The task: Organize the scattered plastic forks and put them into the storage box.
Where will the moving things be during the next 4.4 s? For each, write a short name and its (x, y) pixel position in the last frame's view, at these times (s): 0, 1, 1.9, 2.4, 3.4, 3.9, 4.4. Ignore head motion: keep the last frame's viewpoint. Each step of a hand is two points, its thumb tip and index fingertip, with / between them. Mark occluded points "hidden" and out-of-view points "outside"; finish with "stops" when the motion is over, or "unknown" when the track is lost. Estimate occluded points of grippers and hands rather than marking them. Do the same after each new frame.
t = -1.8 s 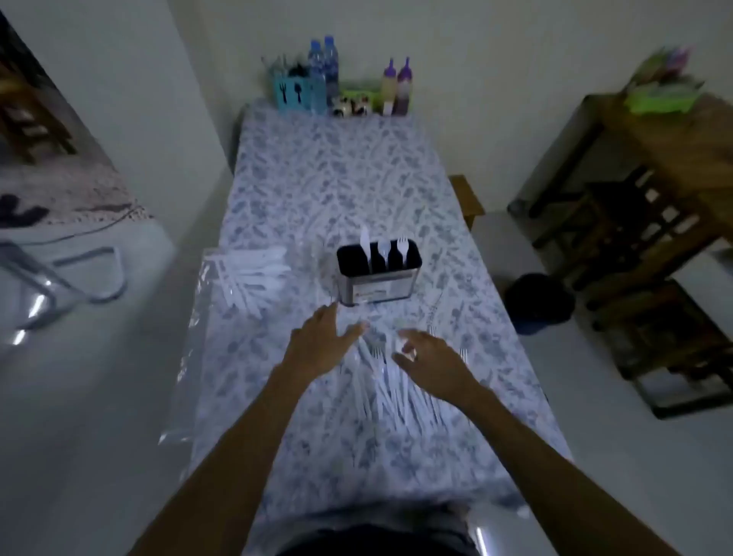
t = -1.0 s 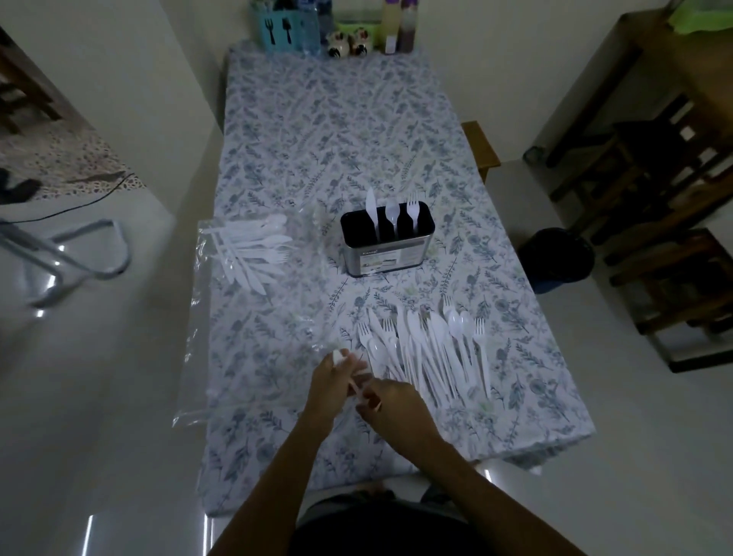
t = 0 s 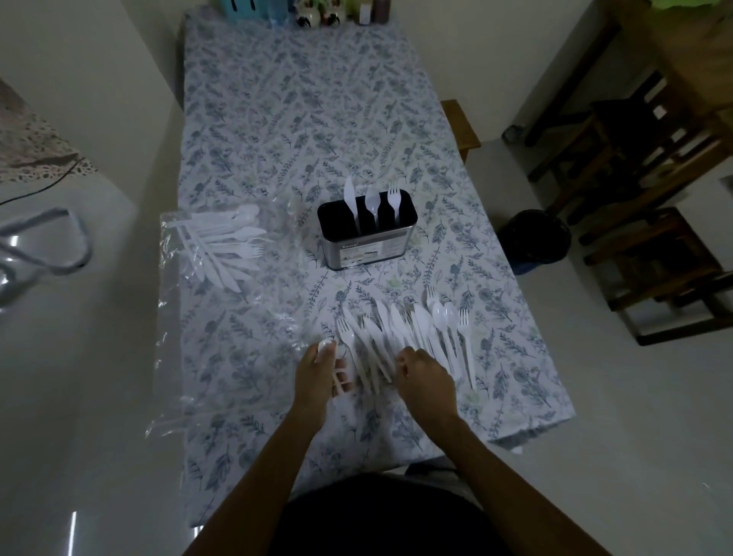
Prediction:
bunch of white plastic spoons: (332, 370) (346, 386) (404, 380) (414, 361) (408, 357) (384, 392) (384, 391)
left hand: (333, 344)/(342, 345) (353, 348)/(356, 357) (402, 343)/(403, 346) (414, 323)/(409, 326) (406, 331)/(407, 337) (377, 354)/(379, 360) (379, 355)/(382, 359)
right hand: (401, 360)/(403, 362) (395, 373)/(403, 376) (464, 342)/(468, 351) (452, 354)/(450, 357) (419, 365)/(434, 378) (452, 345)/(445, 331) (458, 340)/(461, 339)

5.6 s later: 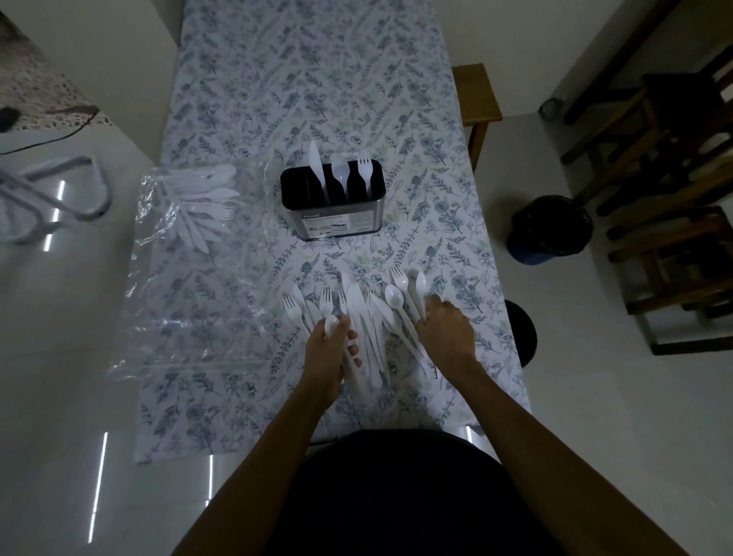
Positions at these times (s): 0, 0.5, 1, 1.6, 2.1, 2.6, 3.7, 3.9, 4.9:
bunch of white plastic spoons: (348, 360) (350, 357) (353, 361) (350, 362) (342, 363) (345, 367) (337, 375) (340, 375) (344, 348)
left hand: (346, 319)/(349, 325) (343, 303)/(350, 321) (349, 328)/(355, 336) (349, 319)/(348, 321) (351, 330)/(343, 322) (334, 323)/(340, 323) (329, 344)/(330, 345) (335, 344)/(336, 345) (350, 323)/(352, 327)
right hand: (423, 319)/(432, 305) (376, 355)/(372, 342) (387, 331)/(388, 328) (397, 333)/(393, 331) (414, 339)/(415, 345) (398, 346)/(400, 345) (402, 332)/(399, 321) (391, 335)/(396, 325) (354, 368)/(361, 354)

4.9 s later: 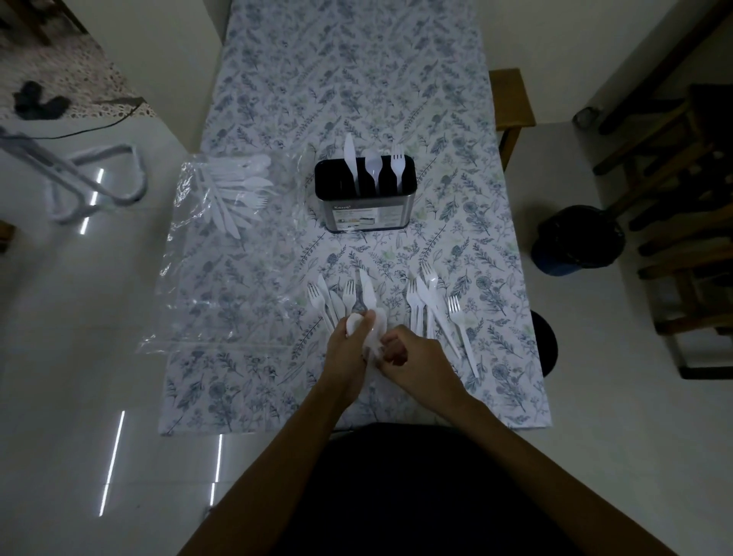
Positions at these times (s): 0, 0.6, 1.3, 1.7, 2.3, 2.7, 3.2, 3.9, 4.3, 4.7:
bunch of white plastic spoons: (366, 338) (367, 332) (373, 328) (384, 296) (382, 267) (388, 229) (380, 131) (376, 155) (377, 153) (374, 167)
left hand: (374, 314)/(375, 318) (376, 316)/(374, 315) (378, 309)/(381, 309) (399, 281)/(390, 271) (384, 255)/(383, 244) (391, 210)/(392, 191) (385, 113)/(386, 94) (366, 149)/(365, 137) (365, 164)/(361, 139) (363, 168)/(361, 158)
right hand: (376, 358)/(382, 345) (371, 344)/(376, 342) (368, 361)/(379, 340) (380, 322)/(390, 337) (371, 289)/(376, 284) (381, 260)/(370, 247) (364, 154)/(374, 156) (367, 179)/(391, 165) (375, 161)/(393, 145) (376, 169)/(390, 158)

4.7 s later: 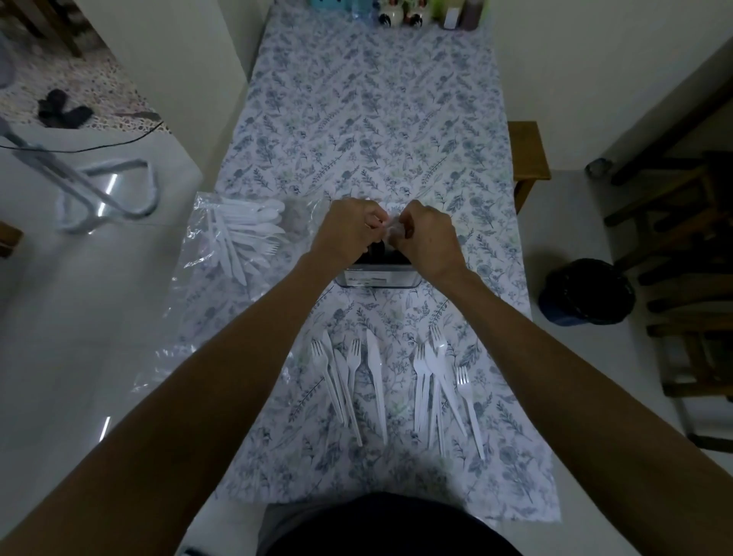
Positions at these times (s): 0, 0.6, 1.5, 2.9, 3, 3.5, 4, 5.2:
bunch of white plastic forks: (439, 390) (439, 390) (442, 365) (374, 394) (369, 399) (330, 405) (338, 406) (327, 405)
left hand: (379, 234)/(378, 223) (398, 354)/(393, 344) (422, 396)/(417, 392) (352, 371)/(391, 383) (347, 374)/(384, 387) (337, 389)/(342, 405) (355, 375)/(362, 396) (331, 376)/(341, 396)
right hand: (393, 236)/(408, 226) (469, 422)/(484, 420) (446, 417)/(456, 418) (392, 424)/(390, 424) (384, 427)/(385, 427) (385, 395)/(404, 393) (368, 418)/(378, 416) (343, 402)/(350, 405)

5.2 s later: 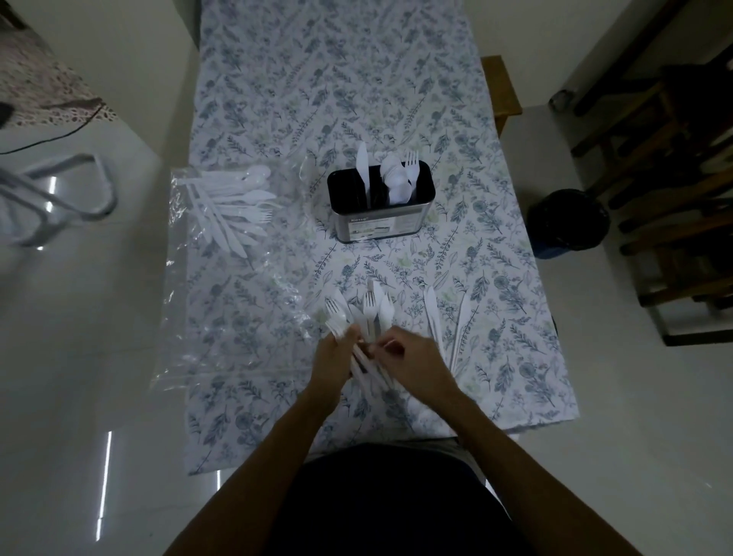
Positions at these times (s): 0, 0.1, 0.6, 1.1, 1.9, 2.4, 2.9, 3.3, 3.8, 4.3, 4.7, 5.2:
bunch of white plastic forks: (354, 355) (348, 351) (331, 355) (345, 359) (333, 369) (311, 378) (319, 368) (327, 350) (372, 321) (446, 170) (435, 139) (416, 159)
left hand: (355, 326)/(367, 344) (353, 328)/(361, 345) (344, 330)/(348, 339) (346, 322)/(366, 333) (318, 327)/(350, 339) (308, 344)/(314, 351) (298, 329)/(330, 338) (318, 318)/(342, 334) (378, 304)/(395, 324) (454, 136)/(456, 118) (453, 108)/(439, 100) (428, 144)/(416, 141)
right hand: (374, 346)/(379, 349) (398, 319)/(397, 321) (419, 291)/(414, 300) (351, 330)/(350, 331) (325, 342)/(325, 342) (352, 333)/(354, 331) (327, 356)/(327, 351) (334, 360)/(331, 350) (371, 341)/(381, 330) (437, 194)/(462, 173) (429, 157)/(451, 144) (423, 172)/(432, 164)

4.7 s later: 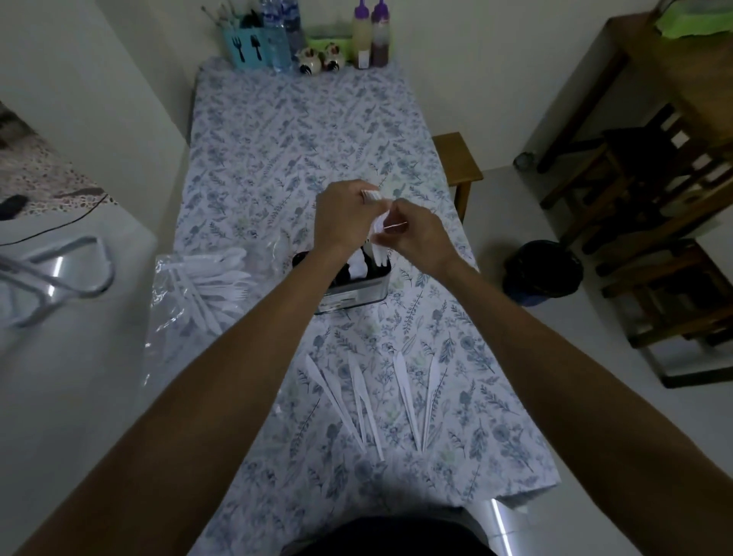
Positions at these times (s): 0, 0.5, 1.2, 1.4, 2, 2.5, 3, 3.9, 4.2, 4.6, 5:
bunch of white plastic forks: (377, 227) (370, 239) (373, 253) stops
bunch of white plastic knives: (431, 399) (431, 399) (433, 399) (429, 392) (348, 447) (344, 436) (318, 434) (313, 439) (307, 436) (301, 422) (282, 428)
left hand: (388, 202)/(378, 195) (378, 227)/(369, 224) (391, 361)/(385, 363) (391, 399)/(388, 396) (351, 404)/(360, 409) (348, 402)/(351, 410) (319, 396)/(332, 418) (327, 402)/(327, 413) (312, 400)/(317, 417) (320, 397)/(327, 410) (298, 397)/(301, 417)
right hand: (374, 242)/(391, 231) (377, 250)/(385, 241) (431, 393)/(446, 395) (433, 396)/(437, 400) (411, 417)/(421, 413) (412, 412)/(423, 413) (368, 427)/(380, 439) (366, 404)/(377, 404) (343, 422)/(354, 429) (346, 440)/(350, 437) (338, 415)/(343, 417)

